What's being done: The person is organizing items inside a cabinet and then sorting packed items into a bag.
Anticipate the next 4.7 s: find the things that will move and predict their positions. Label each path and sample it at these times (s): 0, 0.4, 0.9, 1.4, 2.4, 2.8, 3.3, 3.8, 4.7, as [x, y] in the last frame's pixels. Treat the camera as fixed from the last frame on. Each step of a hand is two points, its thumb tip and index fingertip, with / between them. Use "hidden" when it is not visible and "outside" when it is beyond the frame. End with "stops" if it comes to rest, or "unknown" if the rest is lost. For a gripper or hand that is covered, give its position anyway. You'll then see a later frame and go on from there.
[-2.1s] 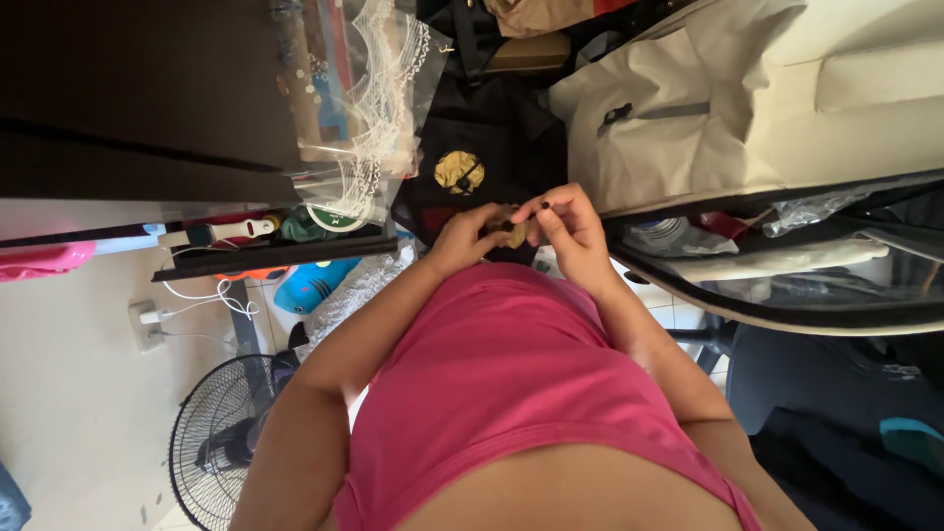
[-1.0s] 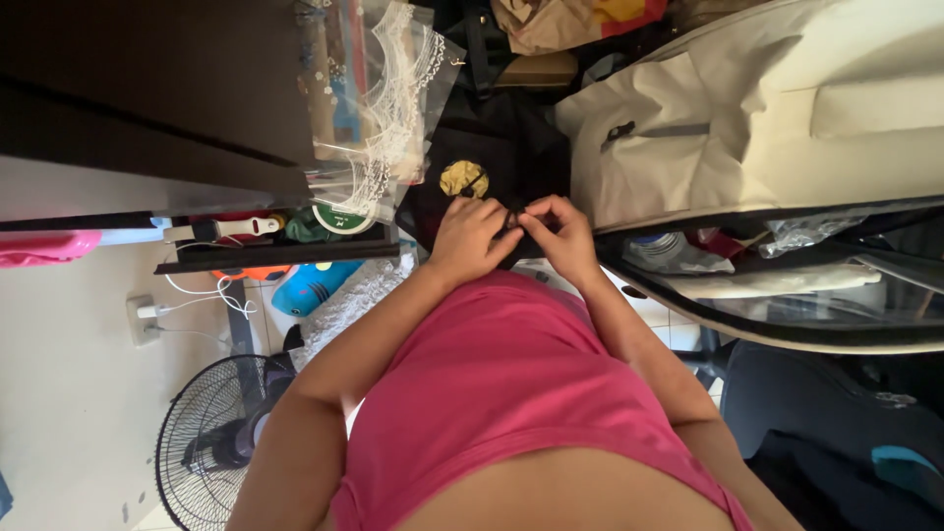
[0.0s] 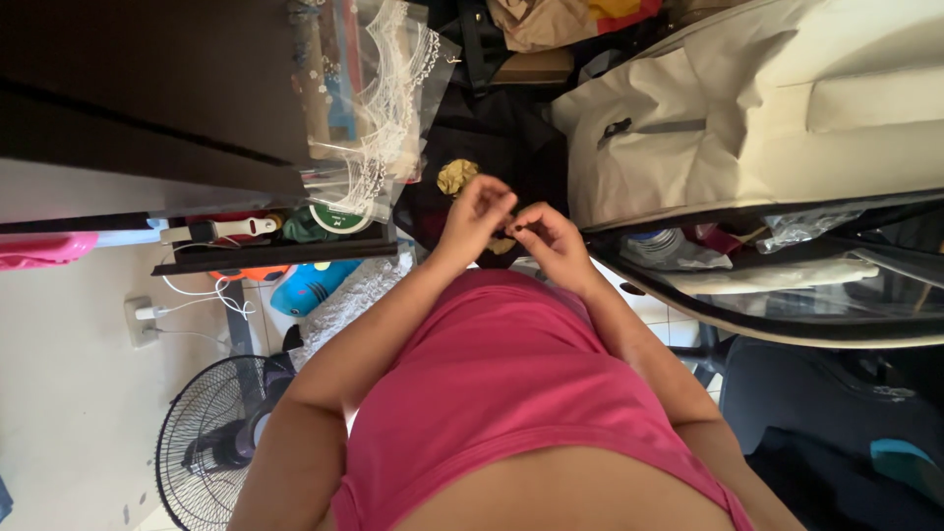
gold round ornament with black trim: [501, 239] [498, 239] [497, 236] [492, 238] [507, 228] [509, 222] [509, 212] stops
left hand: [513, 202]/[512, 192] [508, 205]/[512, 204] [506, 209]/[501, 207] [501, 223]/[493, 214] [507, 235]/[508, 219] [512, 232]/[508, 217] [514, 229]/[512, 207] stops
right hand: [519, 233]/[516, 226] [519, 231]/[519, 225] [520, 215]/[518, 206] [510, 222]/[509, 215] [531, 251]/[530, 249] [548, 237]/[551, 229] [543, 215]/[545, 208] [544, 211]/[547, 204] [529, 220]/[524, 210]

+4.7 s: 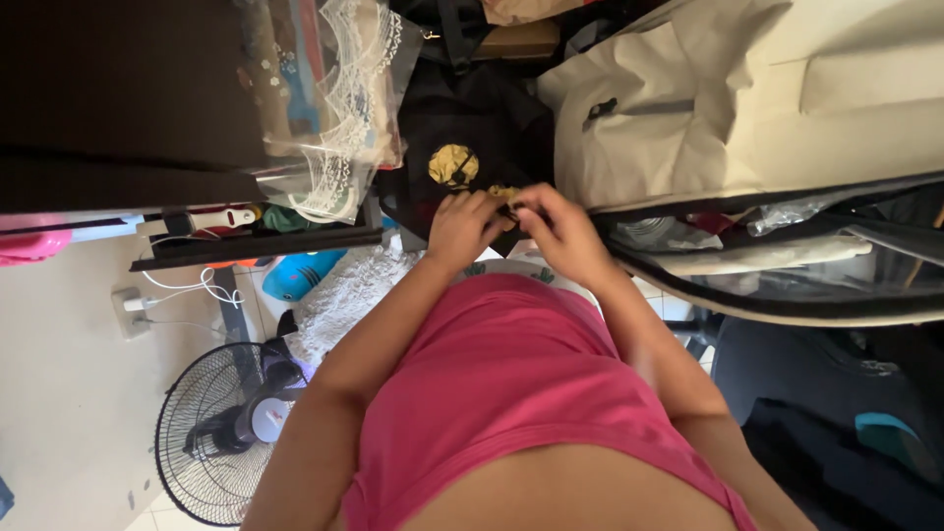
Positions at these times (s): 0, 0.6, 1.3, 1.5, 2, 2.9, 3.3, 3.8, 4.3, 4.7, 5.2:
gold round ornament with black trim: [504, 204] [498, 204] [514, 146] [520, 150] [518, 174] stops
cream bag with clear zippered flap: [757, 139] [757, 139] [757, 139] [757, 139] [757, 139] [871, 86] [816, 83] [778, 140] [749, 102] stops
plastic packet with blue and cream garment: hidden hidden hidden hidden hidden [839, 133] [891, 142] outside [456, 282] [493, 224] [494, 256]
plastic packet with red and cream garment: hidden hidden hidden hidden hidden hidden hidden [911, 218] [643, 316] [413, 299] [403, 309]
left hand: [506, 226]/[504, 201] [466, 193]/[463, 141] [465, 194]/[468, 151] [481, 229]/[488, 195] [578, 310]/[588, 266] [762, 116]/[806, 86] [814, 140]/[829, 113] [733, 254]/[752, 219] [513, 374]/[508, 363] [516, 344]/[545, 319] [427, 366]/[428, 321]
right hand: [522, 216]/[517, 206] [488, 236]/[490, 171] [508, 186]/[501, 133] [499, 198]/[499, 137] [572, 302]/[565, 282] outside [935, 301]/[939, 283] [862, 286]/[876, 283] [755, 400]/[668, 288] [575, 282]/[536, 260] [559, 287]/[526, 291]

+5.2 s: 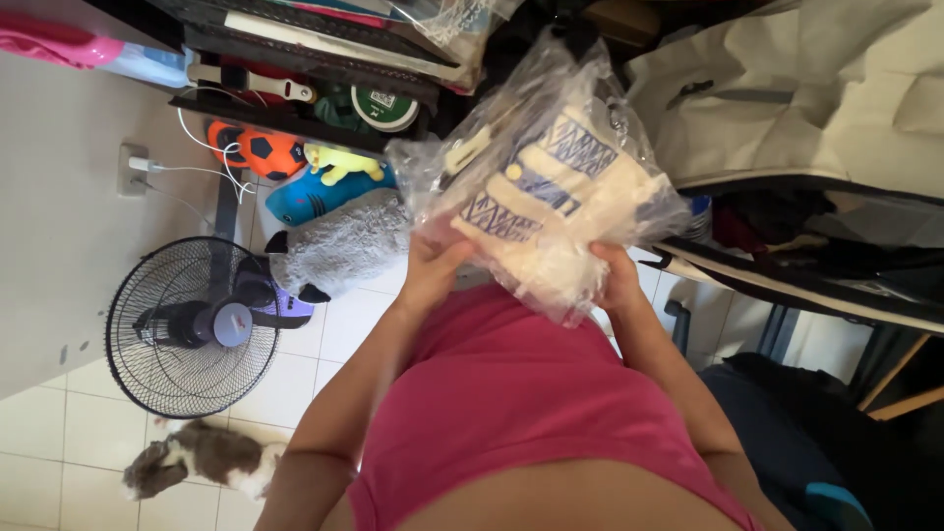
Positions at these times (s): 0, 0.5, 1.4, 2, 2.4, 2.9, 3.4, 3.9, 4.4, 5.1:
plastic packet with blue and cream garment: [553, 184] [520, 177] [491, 243] [512, 229] [546, 206] [604, 131] [593, 96] [561, 138] [523, 223] [479, 273]
plastic packet with red and cream garment: [450, 199] [473, 221] [472, 259] [464, 249] [529, 129] [613, 11] [608, 36] [599, 81] stops
left hand: [464, 249]/[473, 217] [428, 227]/[427, 214] [427, 262]/[442, 227] [435, 247]/[446, 212] [503, 165]/[491, 139] [560, 27]/[557, 21] [476, 81]/[521, 75] [455, 182]/[449, 101] [546, 168]/[532, 138] [528, 235]/[533, 233]
right hand: [597, 243]/[561, 240] [587, 247]/[586, 224] [564, 245]/[574, 235] [598, 230]/[613, 199] [553, 232]/[572, 201] [637, 177]/[618, 157] [649, 116]/[609, 98] [635, 150]/[613, 136] [579, 244]/[568, 217] [602, 219]/[601, 216]

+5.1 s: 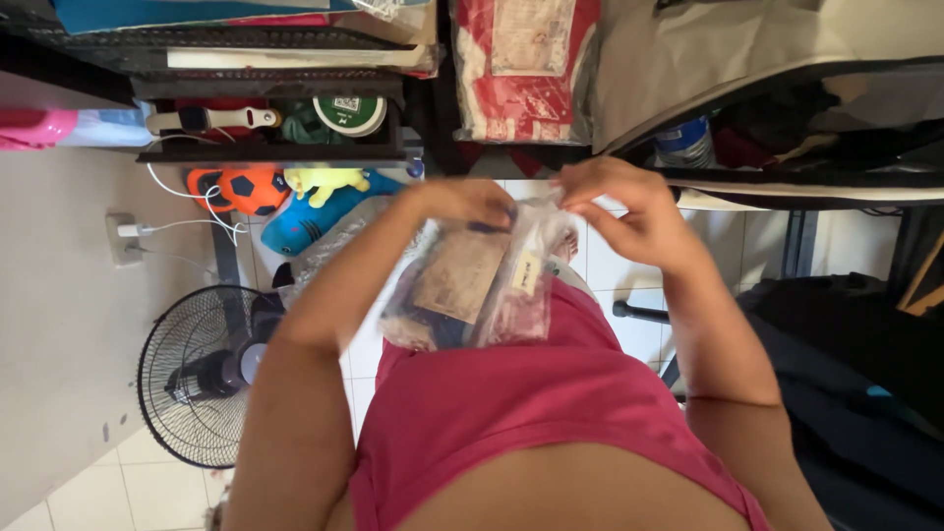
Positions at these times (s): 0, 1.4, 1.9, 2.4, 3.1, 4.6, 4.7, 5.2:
plastic packet with blue and cream garment: [469, 280] [500, 254] [497, 254] [504, 257] [519, 249] [526, 237] [526, 241] [532, 246]
left hand: [509, 227]/[514, 221] [485, 231]/[533, 252] [475, 214]/[527, 239] [443, 287]/[524, 285] [467, 252]/[499, 256] [461, 209]/[461, 213] [465, 211]/[462, 217] [478, 228]/[472, 231]
right hand: [572, 206]/[569, 203] [542, 280]/[542, 268] [528, 286]/[521, 275] [591, 286]/[585, 273] [639, 252]/[622, 260] [603, 232]/[590, 248] [595, 236]/[585, 250] [605, 240]/[595, 251]

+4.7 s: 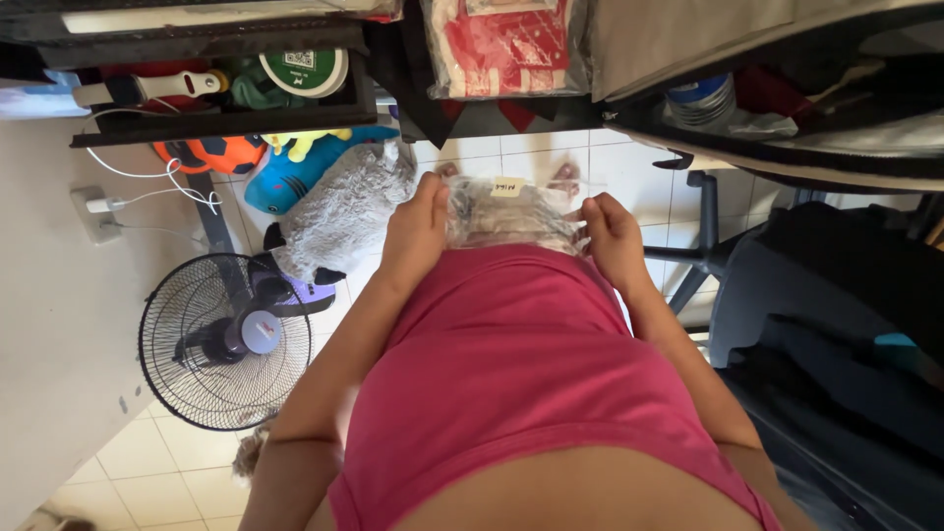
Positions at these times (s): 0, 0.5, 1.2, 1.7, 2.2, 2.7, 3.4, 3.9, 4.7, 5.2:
plastic packet with blue and cream garment: [513, 214] [523, 216] [510, 197] [502, 188] [481, 176] [512, 187] [522, 219] [532, 221] [541, 229] [534, 222]
left hand: [443, 188]/[441, 192] [460, 203]/[454, 206] [451, 203]/[447, 209] [403, 168]/[420, 183] [367, 148]/[385, 159] [449, 187]/[444, 193] [463, 195]/[451, 203] [493, 237]/[483, 159] [494, 252]/[490, 199] [494, 246]/[469, 209]
right hand: [587, 203]/[577, 217] [598, 205]/[588, 217] [607, 219]/[617, 184] [582, 215]/[624, 160] [578, 207]/[559, 207] [600, 213]/[593, 176] [592, 239]/[597, 185] [581, 238]/[603, 185] [584, 236]/[580, 221] [588, 244]/[586, 254]

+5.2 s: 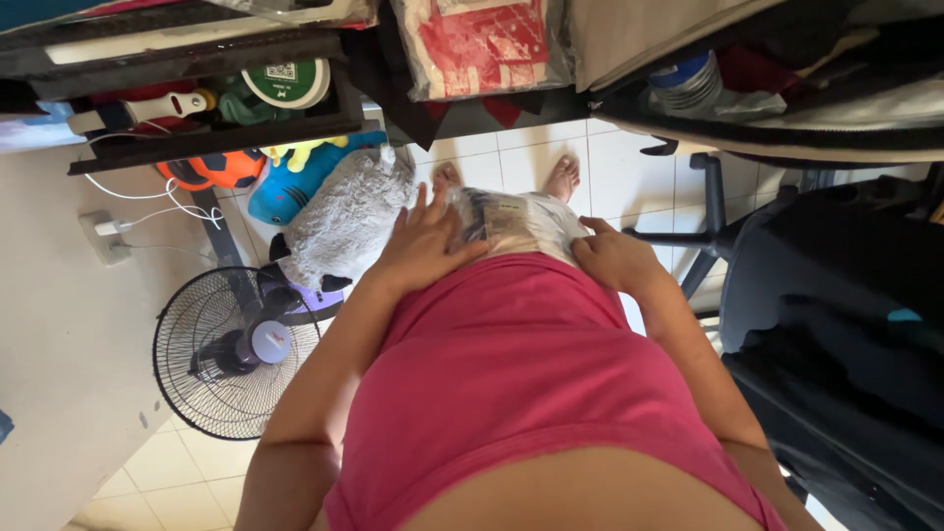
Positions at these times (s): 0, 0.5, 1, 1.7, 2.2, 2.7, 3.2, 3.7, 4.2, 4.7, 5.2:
plastic packet with blue and cream garment: [513, 227] [509, 218] [500, 188] outside outside stops
plastic packet with red and cream garment: [484, 37] [484, 37] outside [77, 36] [425, 149] [537, 164] [515, 187] [467, 201] [470, 209] [481, 207] [509, 222]
left hand: [483, 251]/[458, 216] [477, 251]/[489, 207] [467, 49]/[452, 22] [361, 215]/[349, 225] [403, 244]/[391, 254] [446, 201]/[410, 171] [435, 178]/[431, 161] [364, 174]/[376, 168] [399, 187]/[394, 185] [447, 250]/[439, 202] [463, 210]/[446, 217]
right hand: [579, 244]/[579, 254] [565, 237]/[565, 237] [554, 215]/[542, 195] [582, 42]/outside [580, 43]/[530, 31] [605, 166]/[604, 161] [578, 192]/[573, 189] [550, 226]/[543, 214] [585, 188]/[571, 193] [562, 214]/[549, 227] [584, 225]/[600, 190]

